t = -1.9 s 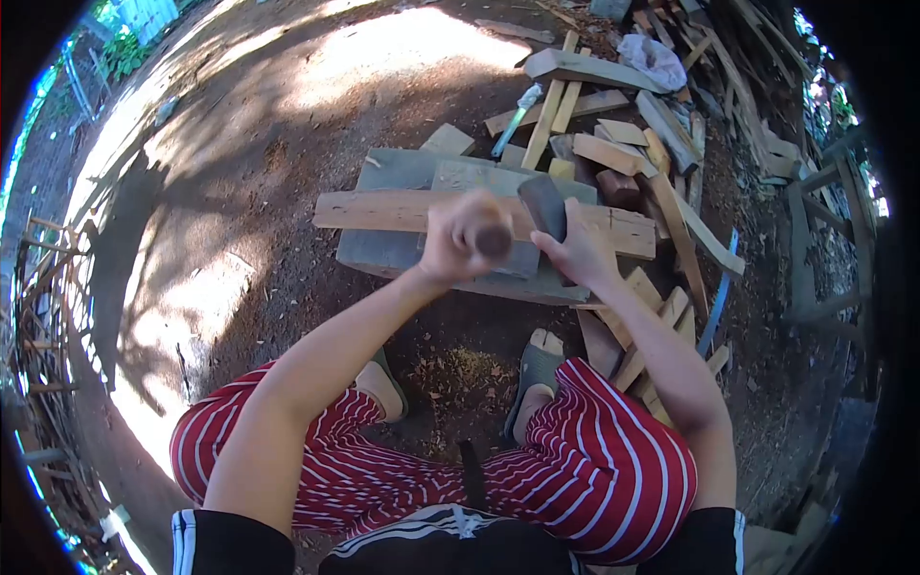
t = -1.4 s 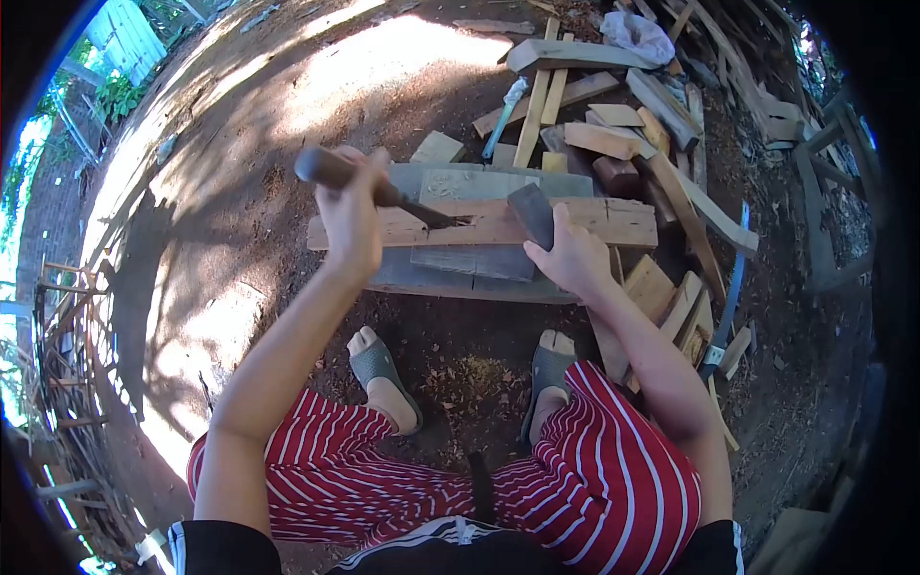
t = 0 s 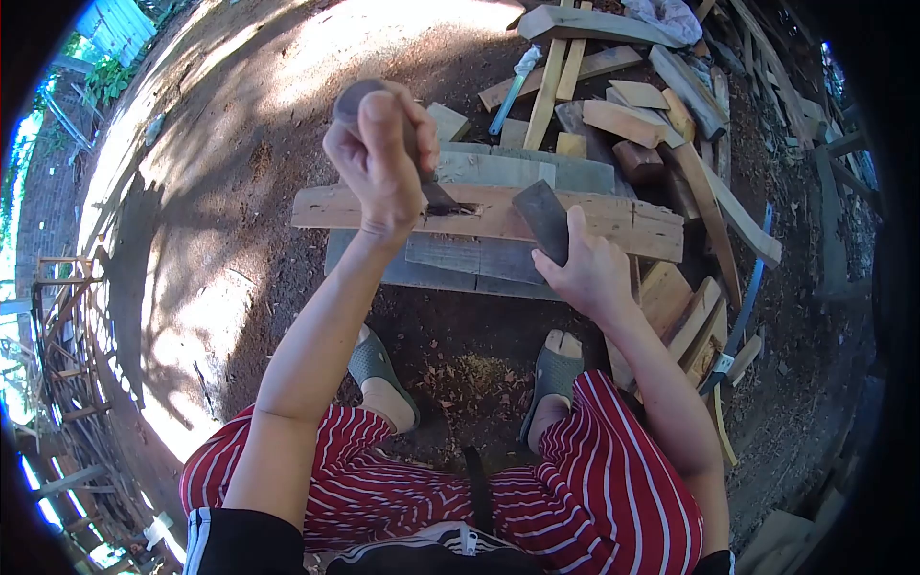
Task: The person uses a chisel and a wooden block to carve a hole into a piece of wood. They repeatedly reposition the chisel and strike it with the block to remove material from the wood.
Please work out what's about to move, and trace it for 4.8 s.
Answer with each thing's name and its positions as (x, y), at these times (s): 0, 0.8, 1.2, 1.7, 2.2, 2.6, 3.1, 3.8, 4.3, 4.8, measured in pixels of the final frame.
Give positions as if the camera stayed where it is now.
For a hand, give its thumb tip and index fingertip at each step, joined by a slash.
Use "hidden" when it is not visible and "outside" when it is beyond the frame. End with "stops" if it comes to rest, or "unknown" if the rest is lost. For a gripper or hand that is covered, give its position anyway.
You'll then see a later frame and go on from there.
wood-handled chisel: (407, 155) (427, 136) (419, 154) (434, 125) (448, 108) (436, 116) (357, 136) (406, 140) stops
dark wooden mallet block: (549, 226) outside (400, 77) (588, 153) (565, 223) (564, 230) (563, 229) (562, 228) (562, 228) (567, 223)
wooden beam with mortise hole: (489, 211) (477, 230) (477, 230) (477, 230) (485, 211) stops
left hand: (369, 87)/(418, 115) (457, 83)/(446, 89) (451, 91)/(438, 90) (461, 68)/(447, 73) (481, 47)/(467, 56) (469, 50)/(446, 64) (277, 80)/(278, 89) (433, 97)/(381, 84) (424, 89)/(382, 80) (427, 99)/(392, 87)
right hand: (542, 256)/(575, 219) (422, 57)/outside (384, 122)/(438, 45) (566, 161)/(597, 117) (556, 254)/(588, 219) (554, 259)/(589, 228) (552, 259)/(588, 223) (552, 259)/(589, 221) (552, 259)/(589, 222) (556, 244)/(592, 208)

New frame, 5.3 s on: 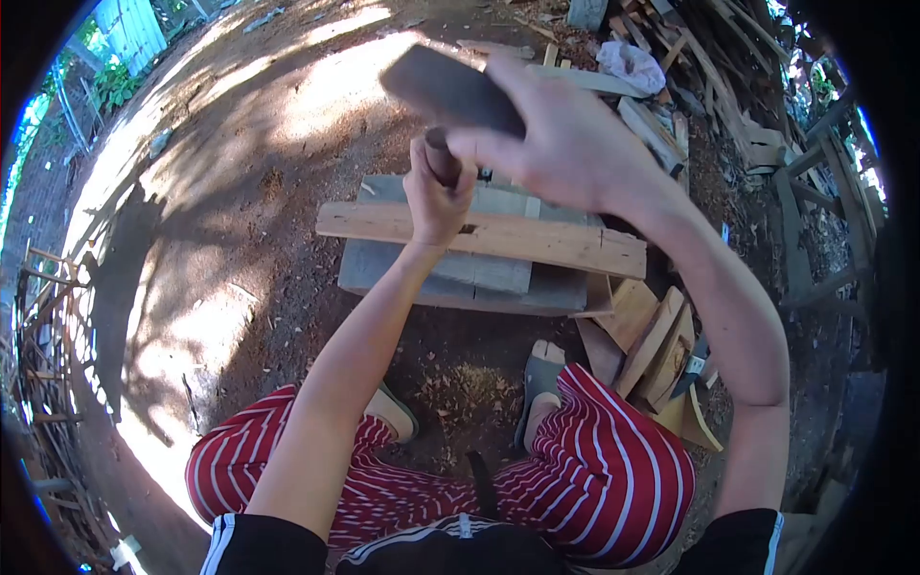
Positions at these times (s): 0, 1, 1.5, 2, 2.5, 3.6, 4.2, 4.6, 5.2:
wood-handled chisel: (447, 172) (403, 250) (445, 158) (464, 159) (458, 148) (473, 142) (469, 144) (430, 146) (421, 165)
dark wooden mallet block: (471, 101) (548, 246) (547, 247) (545, 246) (542, 252) (518, 94) (529, 244) (532, 238) (532, 238)
wooden beam with mortise hole: (486, 234) (488, 233) (485, 231) (489, 235) (496, 224) (502, 213) (491, 231) stops
left hand: (470, 161)/(441, 139) (438, 220)/(421, 217) (425, 98)/(423, 106) (410, 102)/(465, 131) (473, 124)/(463, 129) (508, 113)/(494, 108) (497, 100)/(488, 109) (439, 90)/(425, 105) (430, 150)/(398, 122)
right hand: (461, 135)/(489, 85) (540, 271)/(567, 246) (540, 271)/(566, 246) (539, 270)/(564, 244) (535, 277)/(561, 250) (510, 118)/(537, 82) (527, 265)/(551, 236) stops

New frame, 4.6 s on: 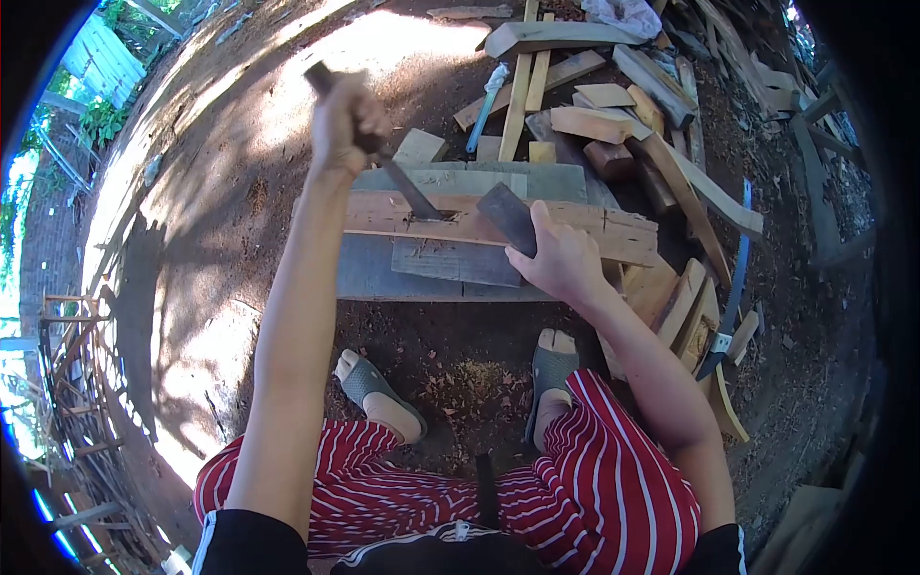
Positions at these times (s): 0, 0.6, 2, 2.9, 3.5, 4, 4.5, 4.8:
wood-handled chisel: (372, 144) (353, 175) (378, 146) (381, 151) (393, 151) (366, 218) (342, 288) (331, 206)
dark wooden mallet block: (516, 224) (517, 224) (516, 225) (519, 222) outside (365, 188) (551, 212) (548, 217)
wooden beam with mortise hole: (469, 218) (470, 220) (463, 220) (461, 219) (440, 245) (440, 245) (460, 220) (466, 216)
left hand: (369, 78)/(358, 99) (357, 156)/(321, 131) (395, 116)/(385, 123) (403, 135)/(391, 129) (414, 138)/(402, 132) (403, 151)/(390, 150) (357, 260)/(341, 264) (313, 162)/(299, 179)
right hand: (514, 253)/(539, 215) (515, 253)/(539, 214) (513, 252)/(538, 217) (512, 249)/(541, 212) (394, 68)/outside (362, 240)/(416, 140) (542, 236)/(569, 202) (542, 242)/(563, 208)

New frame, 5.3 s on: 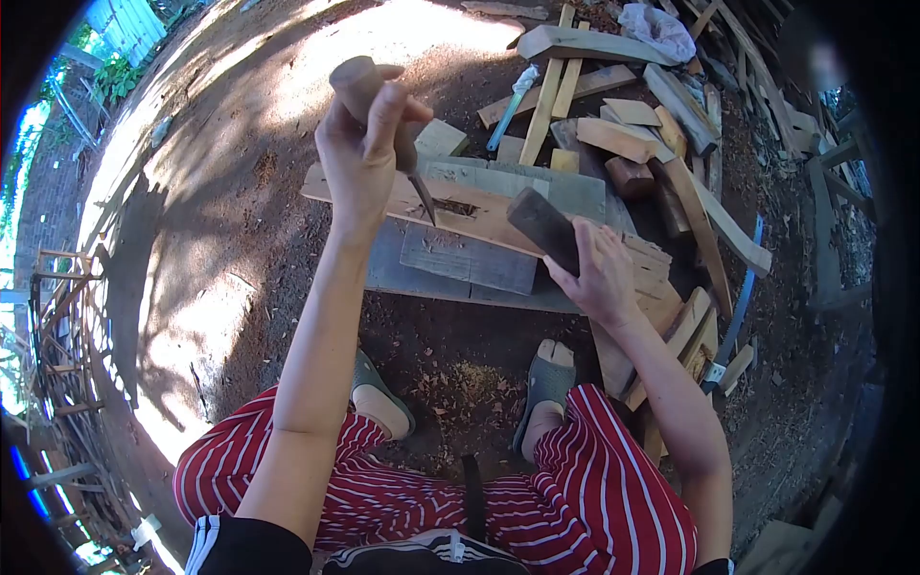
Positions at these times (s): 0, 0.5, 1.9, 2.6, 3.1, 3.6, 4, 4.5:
wood-handled chisel: (397, 147) (426, 129) hidden (454, 120) (376, 133) (375, 122) (403, 134) (422, 120)
dark wooden mallet block: (552, 236) (538, 241) (461, 153) (551, 215) (545, 227) (530, 236) stops
wooden beam with mortise hole: (486, 217) (484, 220) (430, 255) (487, 220) (490, 211) stops
left hand: (391, 82)/(392, 77) (413, 53)/(444, 96) (493, 132)/(478, 111) (487, 74)/(473, 81) (382, 64)/(376, 79) (325, 74)/(316, 82) (401, 75)/(376, 85) (433, 73)/(421, 76)
right hand: (553, 259)/(576, 223) (538, 264)/(561, 229) (463, 198)/(510, 108) (539, 239)/(571, 215) (534, 253)/(567, 221) (529, 265)/(554, 228) stops

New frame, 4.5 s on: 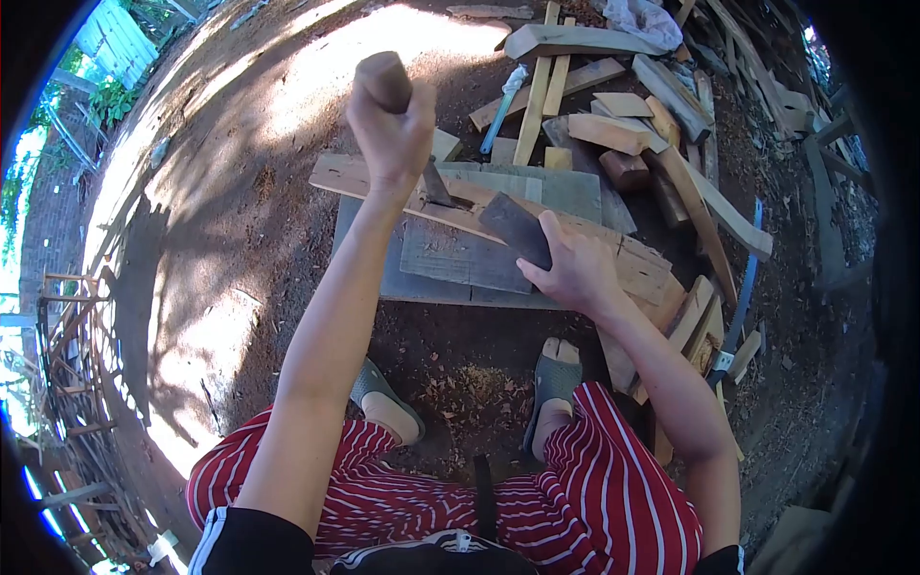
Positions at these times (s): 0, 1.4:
wood-handled chisel: (408, 129) (396, 200)
dark wooden mallet block: (525, 236) (553, 213)
left hand: (416, 82)/(405, 86) (422, 163)/(409, 177)
right hand: (527, 265)/(549, 228) (535, 235)/(571, 201)

